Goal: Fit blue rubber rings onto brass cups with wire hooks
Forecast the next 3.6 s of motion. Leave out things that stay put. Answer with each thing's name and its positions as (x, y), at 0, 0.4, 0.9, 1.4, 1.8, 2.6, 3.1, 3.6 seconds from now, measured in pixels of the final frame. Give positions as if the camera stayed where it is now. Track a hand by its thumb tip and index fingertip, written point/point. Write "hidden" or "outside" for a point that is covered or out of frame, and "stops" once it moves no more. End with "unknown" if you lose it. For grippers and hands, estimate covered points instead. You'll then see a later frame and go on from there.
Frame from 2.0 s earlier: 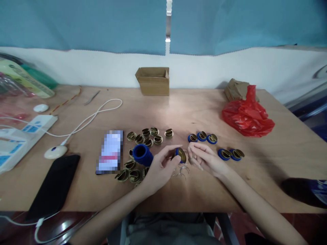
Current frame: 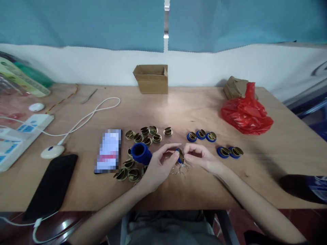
brass cup with blue rubber ring: (179, 156) (176, 156) (177, 157) (178, 159) (179, 157) (176, 152) (176, 158) (196, 148)
left hand: (179, 152)/(182, 147) (179, 155)/(183, 151) (174, 154)/(179, 155) (176, 155)/(182, 157) (177, 155)/(183, 157) (179, 157)/(178, 141) (182, 164)/(171, 141) (190, 177)/(197, 169)
right hand: (184, 157)/(187, 160) (179, 163)/(184, 166) (177, 166)/(176, 167) (179, 167)/(174, 166) (181, 163)/(175, 164) (182, 161)/(181, 165) (181, 162)/(184, 154) (194, 149)/(200, 153)

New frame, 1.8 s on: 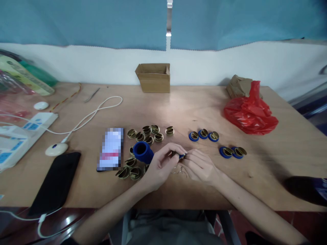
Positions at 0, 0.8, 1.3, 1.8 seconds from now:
brass cup with blue rubber ring: (181, 156) (178, 152) (178, 157) (199, 147)
left hand: (179, 154)/(185, 156) (181, 156)/(180, 140) (184, 163)/(173, 140) (192, 176)/(199, 169)
right hand: (183, 162)/(177, 163) (184, 161)/(183, 165) (183, 162)/(186, 154) (196, 149)/(203, 153)

